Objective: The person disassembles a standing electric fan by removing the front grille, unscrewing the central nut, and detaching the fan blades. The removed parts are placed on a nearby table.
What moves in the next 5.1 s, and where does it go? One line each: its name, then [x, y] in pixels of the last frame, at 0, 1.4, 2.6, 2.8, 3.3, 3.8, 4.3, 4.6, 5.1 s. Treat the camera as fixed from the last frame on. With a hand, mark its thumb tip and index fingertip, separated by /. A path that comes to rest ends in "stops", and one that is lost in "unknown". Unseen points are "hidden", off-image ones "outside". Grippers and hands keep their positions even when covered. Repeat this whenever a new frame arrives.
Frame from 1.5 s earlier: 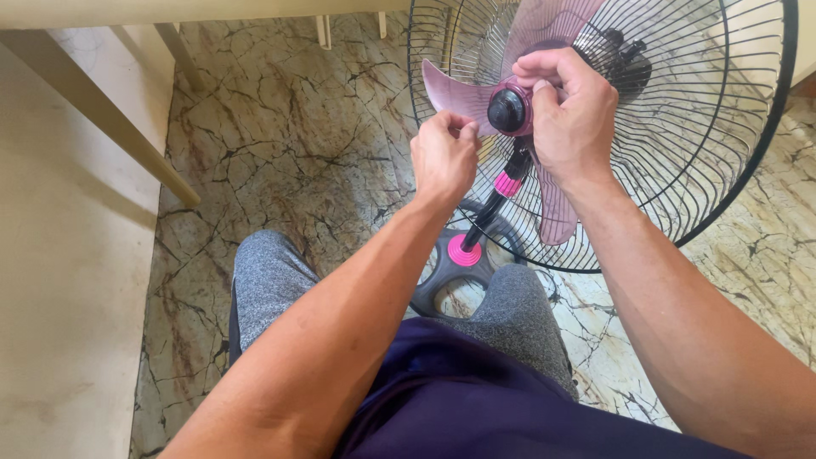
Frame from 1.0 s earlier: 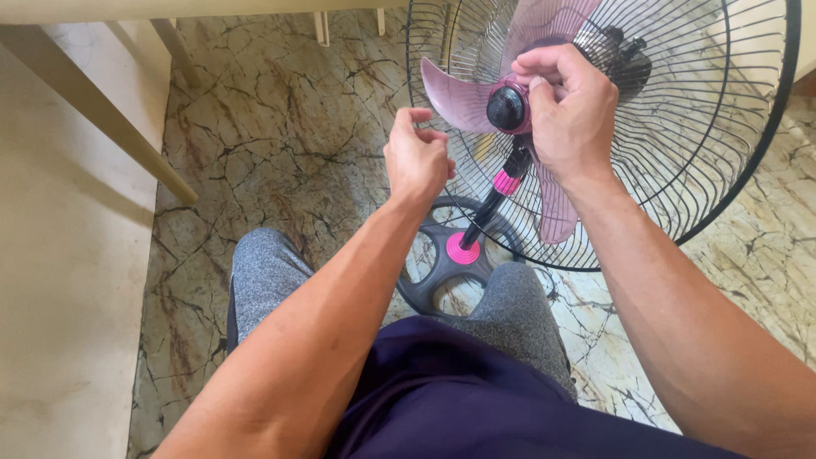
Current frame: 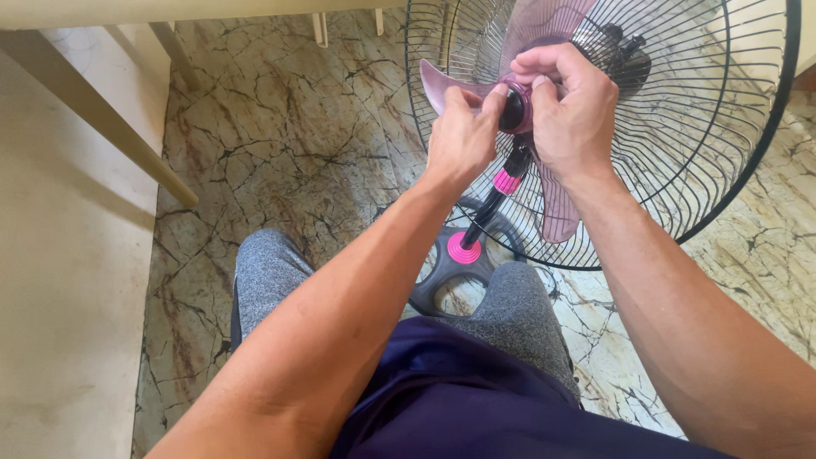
black blade nut: [509, 108] [509, 109] [503, 106] [507, 107] [509, 111] [503, 104] [496, 97] [489, 90] hidden
pink three-blade fan propeller: [520, 94] [519, 93] [520, 89] [520, 86] [521, 85] [519, 89] [516, 44] [527, 36] [533, 72]
black standing fan with rear grille: [602, 74] [602, 74] [590, 72] [592, 71] [597, 75] [598, 80] [598, 79] [590, 78] [582, 81]
left hand: [507, 99]/[477, 104] [512, 105]/[482, 111] [514, 116]/[484, 96] [511, 103]/[482, 107] [514, 103]/[486, 110] [508, 96]/[485, 104] [507, 101]/[487, 96] [501, 106]/[488, 85] [489, 122]/[476, 89]
right hand: [545, 79]/[525, 59] [542, 88]/[526, 65] [529, 105]/[515, 74] [529, 105]/[514, 77] [533, 105]/[513, 79] [524, 92]/[521, 33] [502, 86]/[494, 55] [480, 86]/[471, 66] [456, 80]/[447, 61]

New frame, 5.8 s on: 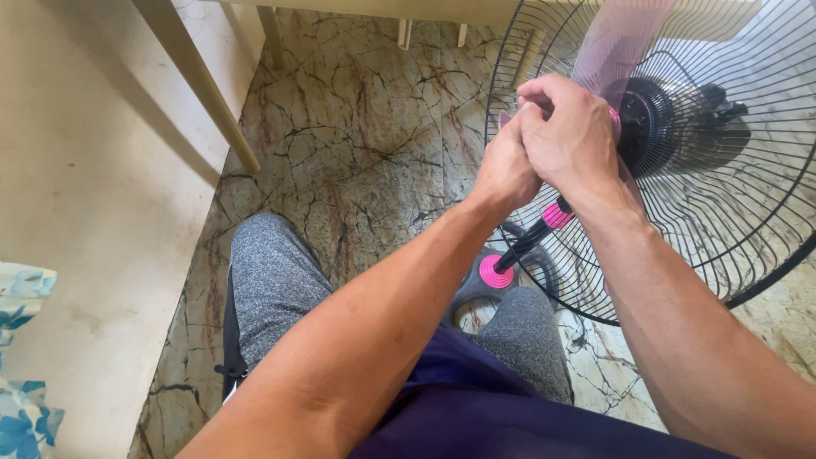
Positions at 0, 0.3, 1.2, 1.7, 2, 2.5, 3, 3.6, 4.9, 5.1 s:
black blade nut: hidden hidden [562, 132] [569, 142] [568, 150] [567, 151] [567, 154] [567, 149] [574, 152] [575, 156]
pink three-blade fan propeller: [608, 108] [606, 95] [576, 117] [587, 121] [589, 133] [587, 136] [591, 138] [592, 140] [599, 147] [600, 146]
left hand: [559, 130]/[557, 117] [559, 135]/[553, 122] [571, 139]/[549, 127] [581, 154]/[557, 130] [571, 146]/[547, 139] [574, 154]/[553, 133] [570, 170]/[562, 135] [574, 146]/[550, 141] [579, 161]/[557, 126] [578, 142]/[546, 144]
right hand: [533, 106]/[525, 88] [536, 108]/[529, 88] [590, 127]/[583, 107] [600, 138]/[589, 117] [610, 148]/[590, 118] [608, 148]/[586, 122] [609, 147]/[589, 122] [617, 153]/[598, 119] stops

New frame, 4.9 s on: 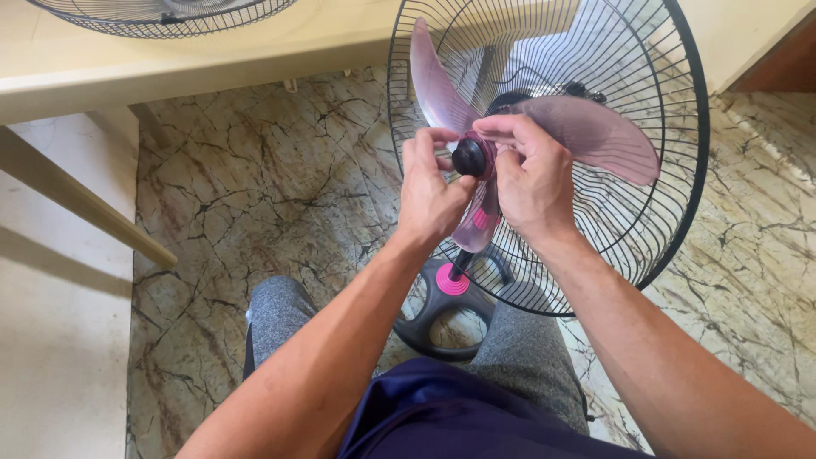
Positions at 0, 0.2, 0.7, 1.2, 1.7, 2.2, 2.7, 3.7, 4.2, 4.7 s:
black blade nut: [468, 157] [472, 158] [474, 158] [471, 158] [467, 154] [461, 156] [455, 176] [462, 157] stops
pink three-blade fan propeller: [486, 150] [486, 149] [487, 150] [485, 151] [482, 148] [478, 153] [471, 166] [478, 150] stops
black standing fan with rear grille: [525, 117] [525, 117] [525, 117] [525, 117] [525, 117] [519, 119] [522, 134] [526, 119] stops
left hand: [474, 166]/[447, 136] [470, 146]/[445, 152] [469, 145]/[451, 155] [467, 146]/[446, 151] [470, 150]/[441, 143] [467, 164]/[444, 145] [459, 168]/[440, 173] [467, 163]/[446, 157] [469, 155]/[448, 155] [468, 154]/[446, 150]
right hand: [505, 142]/[482, 120] [505, 147]/[479, 123] [503, 146]/[477, 123] [501, 144]/[478, 123] [500, 153]/[481, 129] [503, 161]/[481, 133] [487, 173]/[472, 141] [499, 152]/[477, 122] stops

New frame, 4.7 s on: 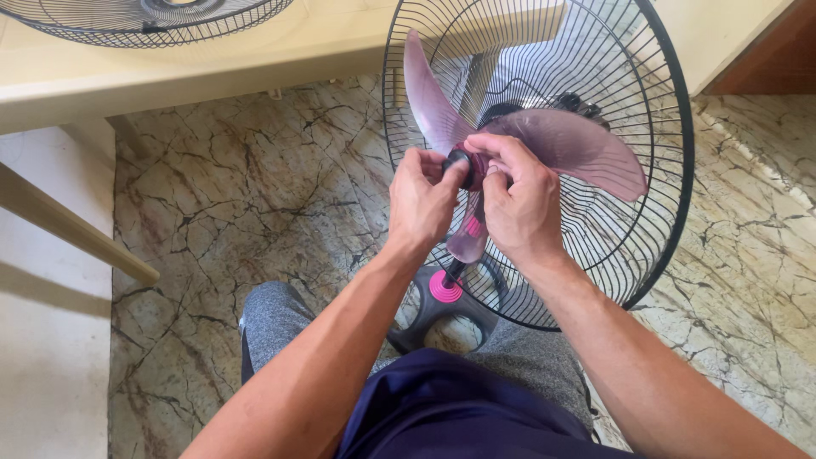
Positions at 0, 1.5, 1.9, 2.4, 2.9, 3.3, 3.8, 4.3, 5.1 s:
black blade nut: [458, 167] [462, 165] [458, 162] [452, 156] [459, 151] [450, 152] hidden hidden [455, 149]
pink three-blade fan propeller: [474, 163] [480, 162] [477, 161] [492, 123] [508, 122] [492, 106] [483, 106] [479, 102] [470, 148]
black standing fan with rear grille: [518, 130] [518, 130] [525, 131] [545, 145] [554, 148] [550, 137] [538, 136] [536, 131] [541, 124]
left hand: [463, 167]/[441, 163] [464, 155]/[442, 159] [469, 163]/[445, 151] [462, 163]/[450, 138] [464, 153]/[453, 154] [458, 153]/[455, 150] [448, 151]/[446, 151] [451, 145]/[444, 157] [465, 153]/[444, 143]
right hand: [493, 167]/[475, 136] [495, 165]/[474, 136] [492, 164]/[473, 135] [473, 154]/[459, 125] [475, 150]/[474, 112] [469, 130]/[464, 100] [451, 128]/[444, 105] [450, 131]/[441, 107] [489, 145]/[474, 106]

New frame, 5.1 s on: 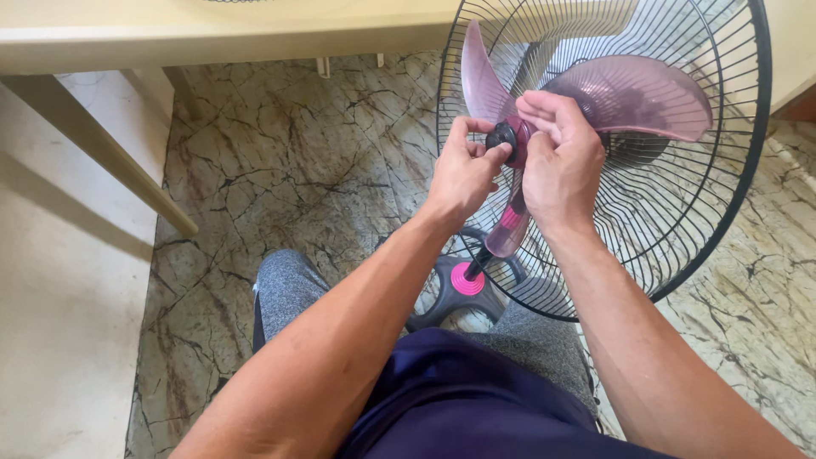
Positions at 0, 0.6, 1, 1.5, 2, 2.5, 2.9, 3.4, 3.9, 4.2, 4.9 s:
black blade nut: [501, 139] [500, 142] [472, 132] [437, 116] [380, 3] outside outside outside outside outside outside
left hand: [512, 143]/[490, 132] [500, 156]/[492, 130] [465, 137]/[460, 118] [418, 115]/[431, 115] [361, 32]/[351, 14] [367, 4]/outside outside [337, 22]/outside outside outside [435, 129]/[435, 123]
right hand: [540, 137]/[530, 95] [537, 134]/[523, 100] [532, 131]/[522, 98] [435, 134]/[441, 105] [389, 29]/[401, 21] [407, 11]/outside [408, 5]/outside [404, 14]/outside [406, 12]/outside [406, 20]/outside [467, 139]/[468, 117]

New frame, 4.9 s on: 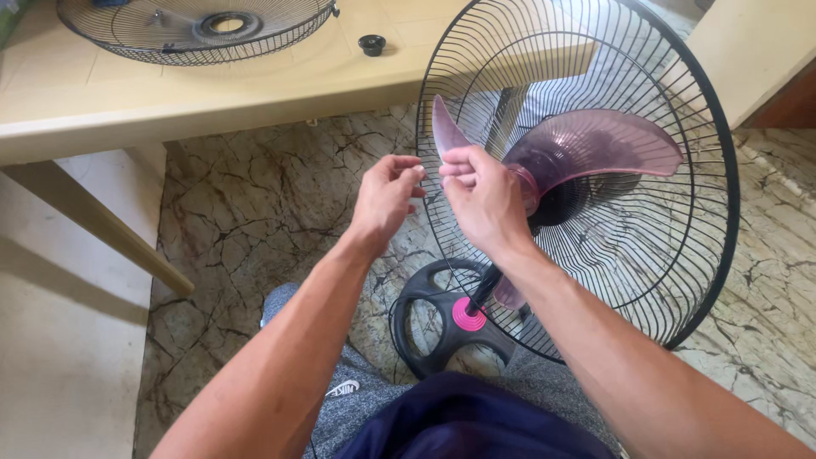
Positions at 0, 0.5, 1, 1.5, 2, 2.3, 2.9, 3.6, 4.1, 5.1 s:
pink three-blade fan propeller: [520, 186] [520, 186] [506, 187] [493, 188] [487, 197] [481, 199] [480, 197] [457, 197] [426, 203] [401, 188]
left hand: [419, 170]/[420, 163] [477, 195]/[463, 185] [482, 189]/[472, 178] [472, 200]/[460, 171] [471, 206]/[454, 180] [464, 204]/[450, 181] [482, 193]/[454, 185] [458, 190]/[444, 190] [411, 181]/[438, 186] [369, 188]/[427, 181]
right hand: [449, 177]/[448, 157] [523, 213]/[530, 198] [495, 208]/[528, 189] [482, 201]/[508, 188] [478, 207]/[502, 199] [473, 208]/[496, 195] [478, 206]/[489, 190] [515, 192]/[501, 173] [499, 185]/[495, 174] [532, 185]/[519, 176]

